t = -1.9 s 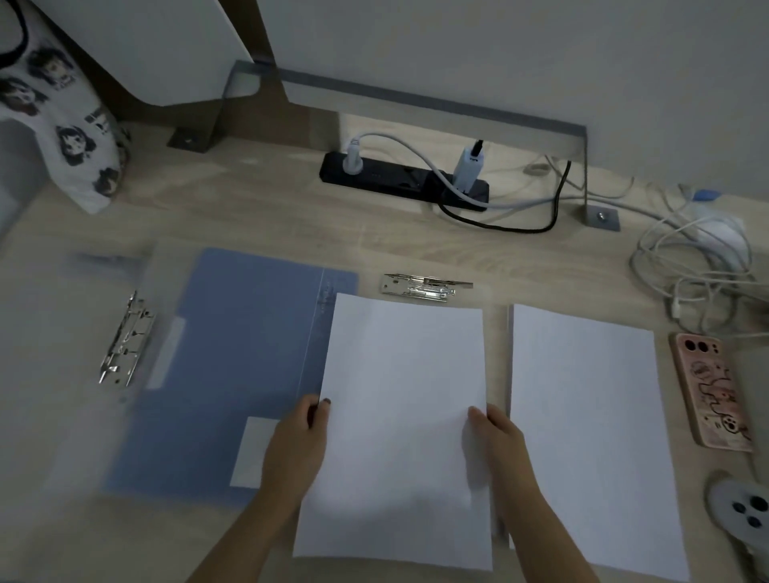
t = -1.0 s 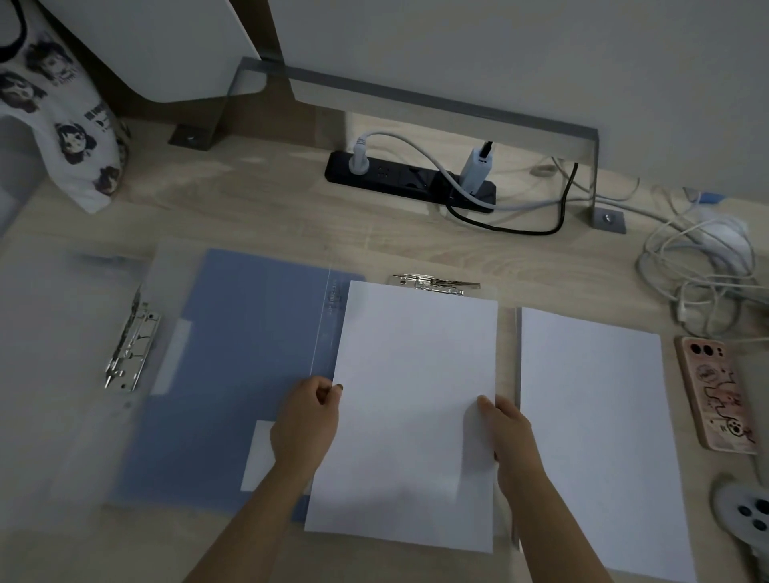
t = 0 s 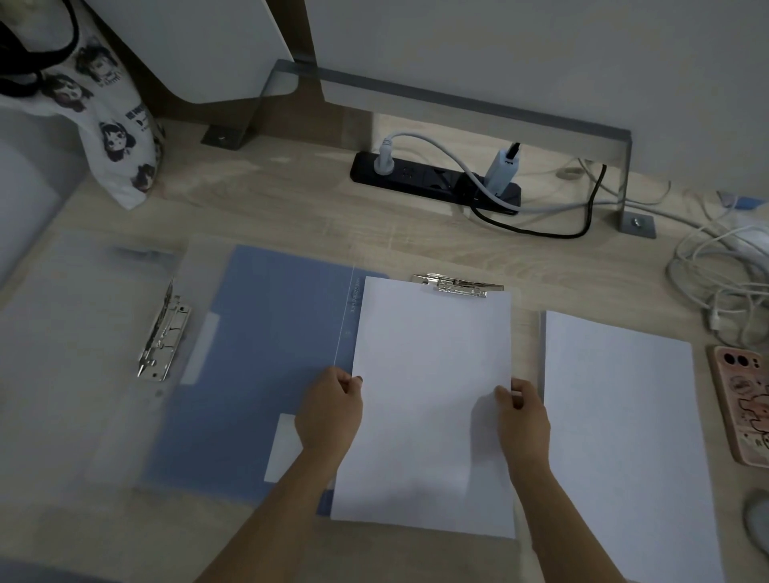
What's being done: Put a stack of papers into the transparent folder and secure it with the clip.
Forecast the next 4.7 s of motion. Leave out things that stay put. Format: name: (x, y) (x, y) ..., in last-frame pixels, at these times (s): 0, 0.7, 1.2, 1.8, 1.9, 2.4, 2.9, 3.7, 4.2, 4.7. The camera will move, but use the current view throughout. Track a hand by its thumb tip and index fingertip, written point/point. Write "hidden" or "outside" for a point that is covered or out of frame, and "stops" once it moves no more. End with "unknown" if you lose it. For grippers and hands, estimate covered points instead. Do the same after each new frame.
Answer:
thick pile of white paper: (626, 445) (626, 445) (626, 445) (626, 445) (626, 445) (626, 445) (626, 445) (626, 445) (626, 445) (653, 451)
left hand: (352, 371)/(350, 384) (353, 367)/(351, 381) (374, 389)/(380, 340) (395, 387)/(377, 339) (395, 387)/(377, 339) (395, 386)/(377, 340) (396, 386)/(378, 336) (542, 427)/(531, 382) (568, 428)/(577, 434) (601, 435)/(628, 433)
right hand: (501, 385)/(498, 389) (505, 385)/(504, 389) (495, 416)/(497, 364) (496, 297)/(490, 264) (481, 301)/(467, 264) (445, 307)/(427, 260) (439, 302)/(424, 260) (591, 459)/(592, 421) (586, 454)/(592, 422) (608, 444)/(589, 424)

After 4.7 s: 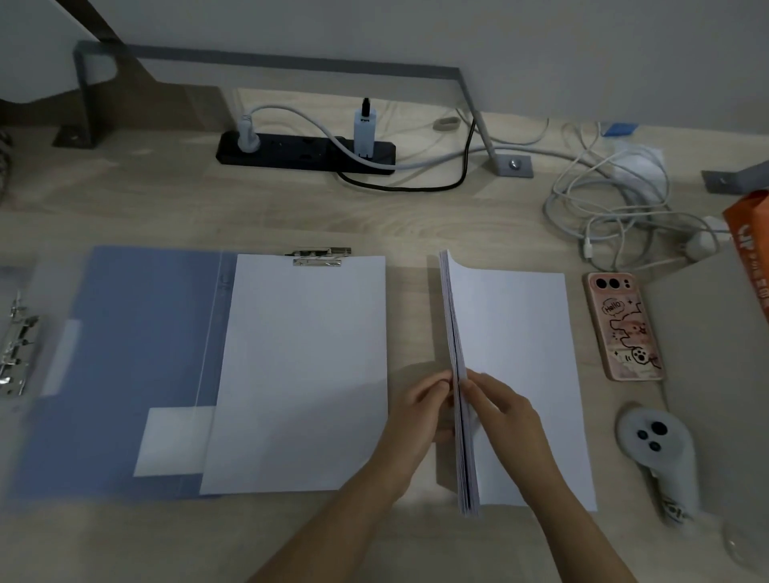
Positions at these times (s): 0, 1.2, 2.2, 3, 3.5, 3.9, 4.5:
thick pile of white paper: (514, 382) (498, 376) stops
left hand: (447, 374)/(470, 368) (445, 369)/(446, 376) (451, 392)/(429, 348) (450, 400)/(427, 358) (458, 411)/(433, 363) (450, 410)/(437, 376) (441, 373)/(445, 356)
right hand: (460, 382)/(450, 366) (474, 381)/(462, 370) (477, 394)/(469, 378) (475, 397)/(466, 381) (466, 391)/(464, 376) (448, 382)/(452, 372) (509, 381)/(520, 358)

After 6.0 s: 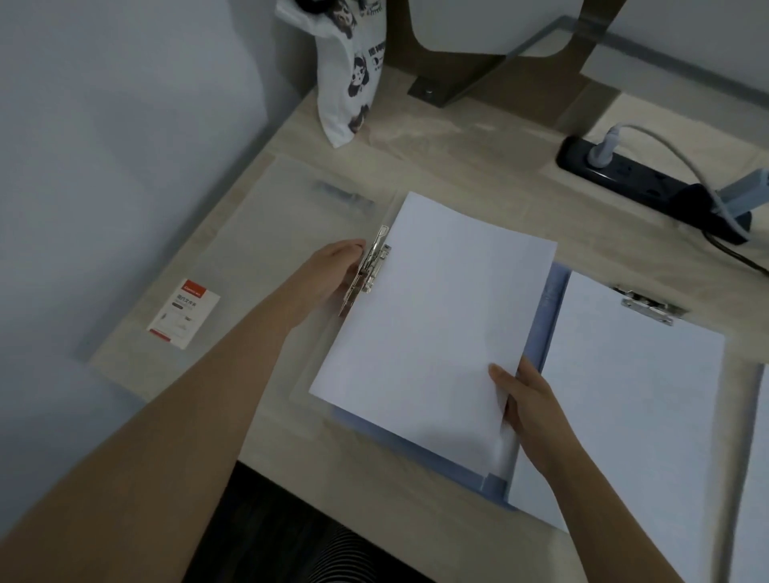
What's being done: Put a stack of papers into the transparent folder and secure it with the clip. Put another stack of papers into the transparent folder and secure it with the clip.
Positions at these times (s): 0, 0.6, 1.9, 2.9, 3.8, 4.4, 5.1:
white paper stack: (439, 331) (436, 334) (437, 339) (502, 339) (606, 417) (473, 357) (470, 359)
transparent clip folder: (531, 379) (531, 379) (531, 379) (555, 394) (596, 415) (471, 359) (471, 361)
transparent clip folder: (270, 288) (270, 288) (270, 288) (270, 288) (270, 288) (270, 288) (287, 286)
left hand: (360, 251)/(383, 254) (386, 227)/(391, 244) (354, 302)/(353, 321) (490, 288)/(514, 308) (559, 367)/(530, 369) (321, 280)/(289, 250) (232, 215)/(204, 236)
right hand: (492, 362)/(488, 344) (490, 367)/(489, 349) (492, 373)/(490, 351) (532, 366)/(514, 359) (689, 437)/(680, 435) (519, 374)/(569, 344) (451, 370)/(518, 325)

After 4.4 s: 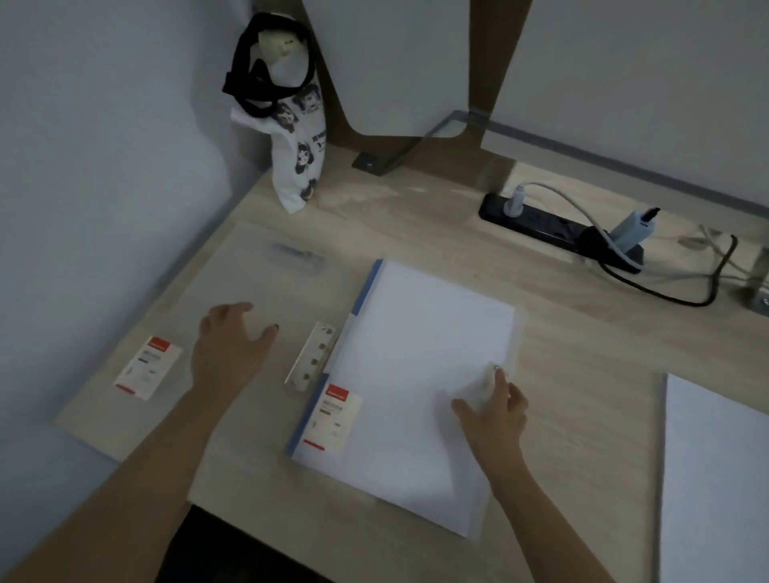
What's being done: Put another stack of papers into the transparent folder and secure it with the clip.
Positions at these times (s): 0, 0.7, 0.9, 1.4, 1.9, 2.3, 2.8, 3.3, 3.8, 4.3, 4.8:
white paper stack: (415, 387) (412, 390) (412, 390) (406, 386) (400, 383) (339, 351) (327, 344) stops
transparent clip folder: (415, 389) (412, 391) (412, 391) (406, 388) (400, 384) (338, 352) (326, 345) stops
blue folder: (402, 387) (402, 387) (402, 387) (398, 384) (393, 381) (336, 349) (339, 342) hidden hidden hidden hidden
transparent clip folder: (234, 340) (236, 333) (221, 262) (436, 358) (548, 452) (543, 450) (519, 435) (519, 421) (448, 409) (464, 407) (464, 406)
left hand: (273, 327)/(246, 304) (192, 277)/(168, 297) (176, 229)/(141, 235) (369, 300)/(358, 314) (454, 403)/(456, 371) (397, 388)/(365, 326) (503, 422)/(473, 356) (549, 360)/(527, 332) (331, 286)/(351, 292) (294, 349)/(316, 350) (292, 364)/(310, 365)
right hand: (452, 399)/(496, 369) (394, 400)/(451, 355) (396, 401)/(446, 358) (525, 400)/(501, 384) (636, 504)/(644, 487) (637, 494)/(652, 475) (605, 472)/(618, 492) (643, 410)/(593, 364) (423, 419)/(437, 376) (444, 451)/(479, 390) (444, 450)/(477, 393)

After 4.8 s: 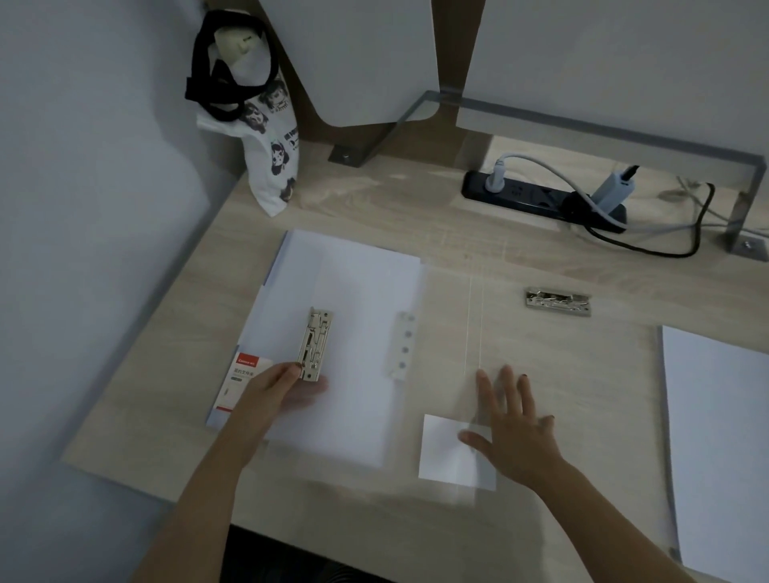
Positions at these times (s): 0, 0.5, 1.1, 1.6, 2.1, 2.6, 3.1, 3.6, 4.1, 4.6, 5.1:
thick pile of white paper: (727, 457) (727, 457) (727, 457) (727, 457) (727, 457) (727, 457) (727, 457) (727, 457) (727, 457) (727, 457) (750, 463)
left hand: (297, 367)/(315, 366) (298, 367)/(314, 366) (291, 315)/(303, 301) (326, 295)/(323, 309) (416, 273)/(404, 245) (509, 331)/(493, 306) (508, 326)/(495, 300) (507, 327)/(499, 301) (506, 325)/(495, 307) (683, 442)/(663, 414) (729, 468)/(685, 426)
right hand: (458, 430)/(483, 371) (464, 427)/(487, 368) (460, 407)/(487, 397) (461, 409)/(484, 409) (507, 370)/(515, 339) (541, 317)/(540, 294) (549, 323)/(539, 290) (619, 308)/(610, 303) (652, 369)/(650, 347) (718, 476)/(706, 447) outside

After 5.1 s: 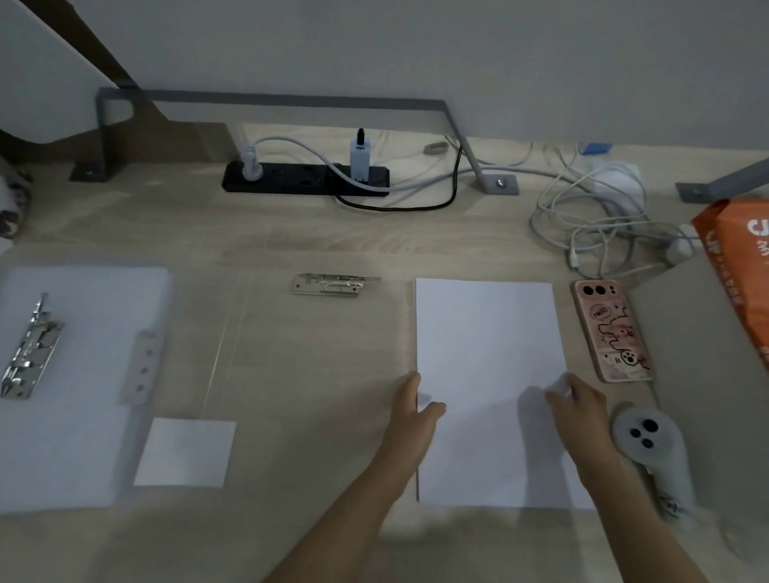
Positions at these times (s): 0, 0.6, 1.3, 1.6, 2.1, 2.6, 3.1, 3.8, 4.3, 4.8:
thick pile of white paper: (496, 388) (494, 388) (514, 389) (521, 388) (519, 387) (505, 389) (505, 389) (495, 391) stops
white paper stack: hidden hidden hidden hidden hidden (518, 389) (514, 389) (501, 389) (425, 382) (302, 415)
left hand: (443, 404)/(426, 372) (429, 392)/(434, 392) (451, 387)/(462, 377) (462, 401)/(458, 371) (460, 398)/(456, 369) (430, 395)/(428, 379) (449, 389)/(438, 384) (445, 385)/(433, 368) (355, 367)/(361, 347) (229, 396)/(225, 418)
right hand: (546, 395)/(553, 396) (519, 393)/(516, 367) (458, 389)/(454, 377) (471, 386)/(462, 376) (469, 386)/(460, 377) (475, 389)/(467, 414) (474, 388)/(465, 383) (479, 390)/(462, 382) (503, 377)/(489, 380) (372, 402)/(361, 403)

